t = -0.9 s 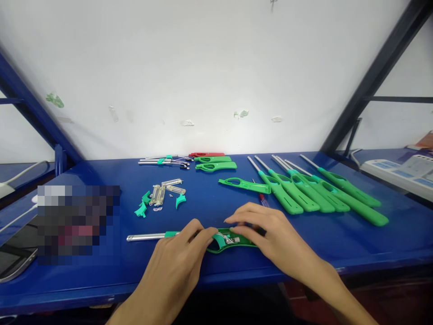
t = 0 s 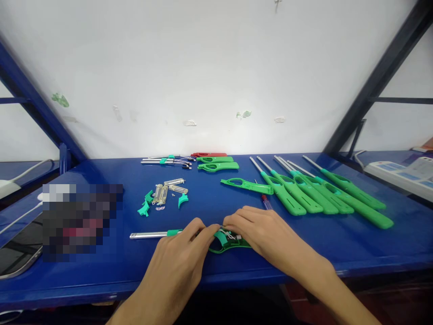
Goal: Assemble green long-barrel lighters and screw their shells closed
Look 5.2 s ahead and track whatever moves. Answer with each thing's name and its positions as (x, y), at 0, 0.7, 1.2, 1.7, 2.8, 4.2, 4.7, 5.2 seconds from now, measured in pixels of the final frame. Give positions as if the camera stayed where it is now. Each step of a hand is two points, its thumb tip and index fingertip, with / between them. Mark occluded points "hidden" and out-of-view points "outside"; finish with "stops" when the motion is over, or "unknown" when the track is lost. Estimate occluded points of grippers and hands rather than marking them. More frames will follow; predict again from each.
left hand: (205, 234)/(220, 225) (208, 228)/(217, 228) (200, 225)/(218, 227) (206, 227)/(218, 227) (210, 228)/(215, 230) (197, 231)/(221, 228) (198, 232)/(221, 229) (200, 232)/(222, 230)
right hand: (231, 229)/(226, 230) (235, 243)/(235, 243) (240, 236)/(232, 239) (238, 226)/(227, 219) (234, 221)/(231, 223) (235, 239)/(235, 240) stops

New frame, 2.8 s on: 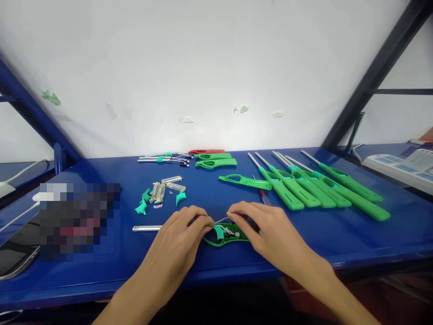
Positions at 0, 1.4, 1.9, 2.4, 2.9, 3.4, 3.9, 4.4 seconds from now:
left hand: (208, 224)/(213, 226) (195, 228)/(219, 225) (196, 229)/(219, 225) (198, 229)/(220, 226) (203, 226)/(219, 226) (201, 228)/(218, 232) (219, 239)/(224, 232) (218, 236)/(223, 231)
right hand: (232, 217)/(229, 219) (233, 234)/(233, 235) (234, 239)/(236, 239) (234, 236)/(236, 236) (234, 233)/(236, 235) (232, 243)/(238, 239) (233, 239)/(238, 238) (233, 235)/(235, 239)

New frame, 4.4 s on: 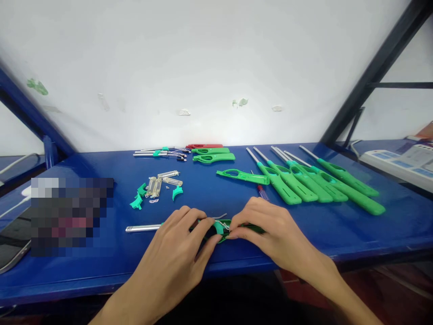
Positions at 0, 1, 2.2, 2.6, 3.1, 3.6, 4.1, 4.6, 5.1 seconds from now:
left hand: (214, 231)/(219, 226) (214, 232)/(218, 225) (212, 231)/(217, 228) (212, 231)/(216, 229) (212, 232)/(219, 232) (199, 235)/(217, 233) (219, 229)/(221, 235) (203, 230)/(219, 220) (187, 224)/(196, 225)
right hand: (229, 230)/(232, 233) (232, 232)/(236, 231) (231, 226)/(238, 236) (229, 230)/(236, 240) (231, 241)/(236, 248) (235, 242)/(235, 243) (234, 237)/(226, 213) (236, 237)/(227, 213) (236, 237)/(230, 223)

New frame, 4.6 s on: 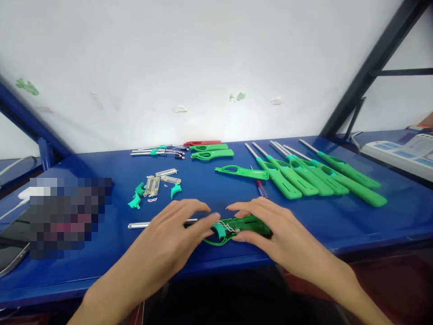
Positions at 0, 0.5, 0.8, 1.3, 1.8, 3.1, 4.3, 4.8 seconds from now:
clear plastic gas tank: (171, 180) (171, 180) (171, 180) (171, 180) (171, 180) (171, 180) hidden (211, 182)
left hand: (202, 228)/(218, 217) (186, 222)/(195, 222) (186, 226)/(189, 223) (185, 227)/(192, 230) (182, 226)/(190, 237) (194, 228)/(214, 226) (174, 180)/(176, 181) (206, 186)/(218, 180)
right hand: (235, 233)/(226, 209) (236, 233)/(229, 219) (236, 233)/(228, 219) (236, 234)/(228, 221) (236, 233)/(226, 215) (236, 237)/(221, 220) (238, 232)/(225, 218) (219, 184)/(215, 168)

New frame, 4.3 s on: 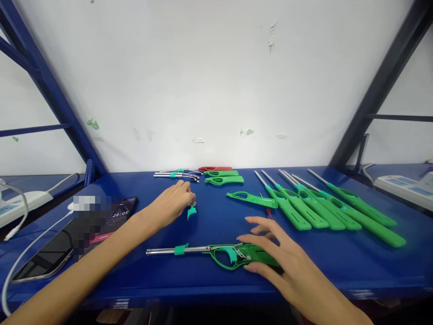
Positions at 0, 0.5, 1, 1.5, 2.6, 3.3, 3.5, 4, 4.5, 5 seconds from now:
open green lighter with metal barrel: (231, 255) (231, 255) (231, 255) (231, 255) (231, 255) (231, 255) (231, 255) (237, 253) (240, 256) (238, 257)
clear plastic gas tank: hidden (227, 207) (249, 192) (253, 191) (239, 208) (234, 211) (233, 208) (260, 234) (257, 246) (257, 246)
small white plastic lever: hidden hidden hidden hidden (229, 205) (227, 211) (227, 207) (250, 233) (246, 245) (246, 246)
left hand: (190, 202)/(192, 202) (222, 210)/(232, 205) (171, 209)/(175, 215) (180, 215)/(172, 216) (231, 201)/(232, 203) (236, 202)/(203, 207) (237, 201)/(211, 204) (240, 243)/(244, 249) (236, 241)/(243, 254) (237, 240)/(242, 250)
right hand: (249, 259)/(237, 243) (234, 210)/(230, 195) (253, 195)/(244, 193) (258, 193)/(248, 191) (245, 212)/(230, 206) (267, 213)/(230, 202) (264, 212)/(232, 202) (267, 229)/(254, 235) (260, 241)/(246, 242) (262, 242)/(247, 243)

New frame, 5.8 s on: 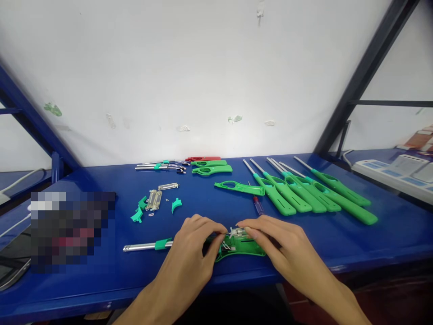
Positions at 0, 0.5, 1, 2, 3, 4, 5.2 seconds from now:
clear plastic gas tank: (241, 233) (240, 233) (238, 234) (239, 234) (239, 235) (241, 235) (241, 242)
small white plastic lever: (231, 232) (231, 232) (229, 233) (231, 233) (231, 235) (232, 234) (233, 242)
left hand: (220, 232)/(229, 239) (220, 234)/(228, 241) (219, 233)/(227, 239) (221, 232)/(227, 239) (221, 235)/(229, 243) (220, 237)/(227, 230) (219, 251)/(228, 238)
right hand: (249, 229)/(236, 229) (248, 230)/(236, 229) (247, 236)/(233, 233) (249, 234)/(234, 232) (249, 237)/(234, 235) (250, 232)/(234, 230) (247, 238)/(232, 237)

